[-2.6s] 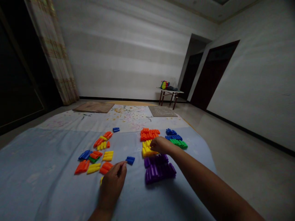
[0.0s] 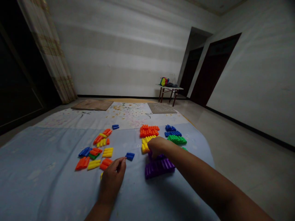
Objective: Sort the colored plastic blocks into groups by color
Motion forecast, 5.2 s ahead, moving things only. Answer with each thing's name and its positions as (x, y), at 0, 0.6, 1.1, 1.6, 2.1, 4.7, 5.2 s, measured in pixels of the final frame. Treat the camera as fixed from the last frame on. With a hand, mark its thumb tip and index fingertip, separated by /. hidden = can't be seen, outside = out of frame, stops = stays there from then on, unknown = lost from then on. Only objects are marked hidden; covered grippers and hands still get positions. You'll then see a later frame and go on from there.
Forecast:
blue block: (130, 157) (130, 157) (130, 157) (130, 157) (132, 157) (167, 128) (167, 127)
left hand: (125, 161)/(126, 160) (124, 160)/(125, 159) (125, 160)/(125, 158) (128, 161)/(128, 155) (131, 160)/(129, 151) unknown
right hand: (154, 159)/(151, 151) (151, 142)/(150, 139) (169, 141)/(166, 142) (170, 145)/(167, 144) (168, 148)/(165, 147) (167, 134)/(166, 132) (169, 131)/(168, 130)

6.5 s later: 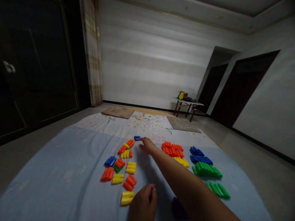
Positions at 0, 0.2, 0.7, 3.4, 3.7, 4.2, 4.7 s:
small blue block: (137, 138) (136, 139) (141, 143) hidden hidden hidden hidden
left hand: (152, 189)/(157, 189) (152, 192)/(157, 191) (152, 190)/(158, 190) (155, 188)/(155, 187) (156, 191)/(158, 190) (158, 173)/(157, 168) (132, 143)/(129, 138)
right hand: (141, 146)/(138, 140) (137, 144)/(134, 137) (142, 145)/(140, 140) (207, 151)/(202, 147) (212, 167)/(207, 164) (208, 176)/(202, 172) (205, 175)/(199, 172)

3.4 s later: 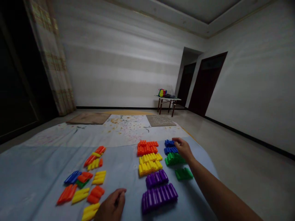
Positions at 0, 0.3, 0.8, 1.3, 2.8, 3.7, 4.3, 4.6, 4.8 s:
blue block: (73, 177) (73, 177) (73, 177) (73, 177) (73, 177) (71, 179) (86, 177) (93, 177) (86, 179)
orange block: (96, 195) (96, 195) (96, 195) (96, 195) (96, 195) (96, 195) (96, 195) outside outside
yellow block: (90, 212) (90, 212) (90, 212) (90, 212) (90, 212) (90, 212) (90, 212) outside outside
yellow block: (99, 177) (99, 177) (99, 177) (99, 177) (99, 177) (99, 177) (97, 207) (112, 208) (118, 202)
yellow block: (81, 195) (81, 195) (81, 195) hidden hidden hidden hidden hidden (102, 209)
orange block: (67, 194) (67, 194) (67, 194) hidden hidden (55, 202) (84, 197) (96, 195) (105, 194)
orange block: (85, 177) (85, 177) (85, 177) hidden hidden (88, 176) (95, 172) (105, 168) (107, 168)
small yellow block: (96, 155) (96, 155) (96, 155) hidden (104, 150) hidden hidden hidden hidden
yellow block: (94, 165) (94, 165) (94, 165) (94, 165) (94, 165) (94, 165) (108, 185) (115, 183) (117, 182)
small orange block: (101, 163) (101, 163) (101, 163) (101, 163) (101, 163) (101, 163) (101, 163) (124, 181) (131, 176)
left hand: (123, 194)/(126, 193) (123, 197)/(128, 195) (124, 178)/(125, 173) (103, 152)/(99, 147) (106, 152)/(104, 146) (94, 179)/(94, 171) (94, 182)/(96, 176) (109, 178)/(110, 170) (105, 185)/(104, 175)
right hand: (175, 143)/(172, 140) (176, 157)/(174, 155) (174, 166)/(171, 163) (172, 166)/(169, 165) (170, 167)/(165, 166) (171, 168)/(166, 167) stops

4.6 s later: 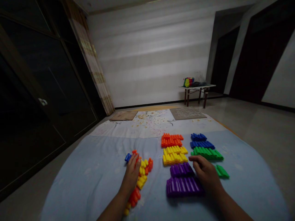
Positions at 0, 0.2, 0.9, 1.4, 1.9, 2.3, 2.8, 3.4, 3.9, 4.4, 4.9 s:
orange block: (135, 197) (135, 197) (142, 186) (145, 172) (145, 172) (145, 172) (144, 176) (144, 195) (146, 197) (146, 193) (148, 191)
yellow block: (127, 209) (126, 206) (135, 196) (138, 192) stops
yellow block: (141, 182) (145, 175) stops
yellow block: hidden (135, 181) (136, 178) (140, 167) stops
small orange block: (150, 165) (155, 161) stops
left hand: (138, 160)/(139, 155) (135, 165)/(134, 158) (142, 194)/(140, 186) (132, 165)/(132, 165) (124, 166)/(126, 164) (124, 167)/(126, 166) (124, 168)/(126, 167) (123, 168)/(127, 167) (137, 173)/(137, 171) (154, 192)/(151, 185) (150, 193)/(152, 189)
right hand: (194, 162)/(189, 160) (194, 163)/(189, 160) (194, 163)/(188, 162) (193, 163)/(188, 162) (196, 163)/(190, 161) (167, 174)/(159, 172) (146, 178)/(143, 173) (139, 207)/(142, 185) (191, 157)/(189, 158) (198, 154)/(195, 157) (196, 156)/(192, 158)

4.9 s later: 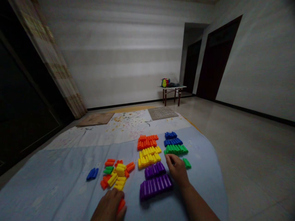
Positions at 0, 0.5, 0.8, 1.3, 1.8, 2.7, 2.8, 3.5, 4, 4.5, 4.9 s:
orange block: (121, 205) (124, 187) (132, 183) (134, 185) (136, 153) (141, 143) stops
yellow block: (120, 169) (120, 169) (120, 169) (120, 169) (120, 169) (120, 169) (120, 169) (120, 169) (122, 171) (127, 165) (136, 154)
left hand: (124, 207)/(126, 202) (129, 188)/(130, 176) (131, 186)/(135, 177) (135, 190)/(133, 180) (134, 158)/(134, 150) (141, 145)/(140, 138) (138, 143)/(137, 137) (116, 171)/(118, 166) (117, 173)/(122, 166) (127, 165)/(125, 165) (134, 154)/(133, 154)
right hand: (167, 157)/(165, 159) (167, 158)/(164, 160) (168, 158)/(165, 159) (168, 157)/(165, 159) (167, 157)/(164, 159) (167, 157)/(164, 158) (167, 157)/(164, 158) (167, 158)/(165, 158) (163, 147)/(162, 149) (162, 153)/(160, 153) (163, 154)/(160, 154)

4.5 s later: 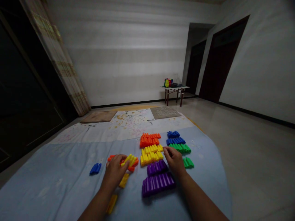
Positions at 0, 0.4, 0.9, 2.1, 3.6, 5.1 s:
yellow block: (130, 161) (139, 151) (146, 151) (144, 153) hidden hidden
small yellow block: hidden hidden hidden hidden (132, 149) (148, 152)
left hand: (129, 160)/(128, 160) (137, 151)/(135, 151) (144, 150)/(142, 152) (140, 146)/(139, 147) (103, 171)/(105, 172) (103, 171)/(106, 171)
right hand: (165, 150)/(162, 150) (165, 151)/(162, 151) (167, 150)/(164, 150) (167, 151)/(164, 150) (136, 151)/(134, 151) (148, 159)/(146, 152)

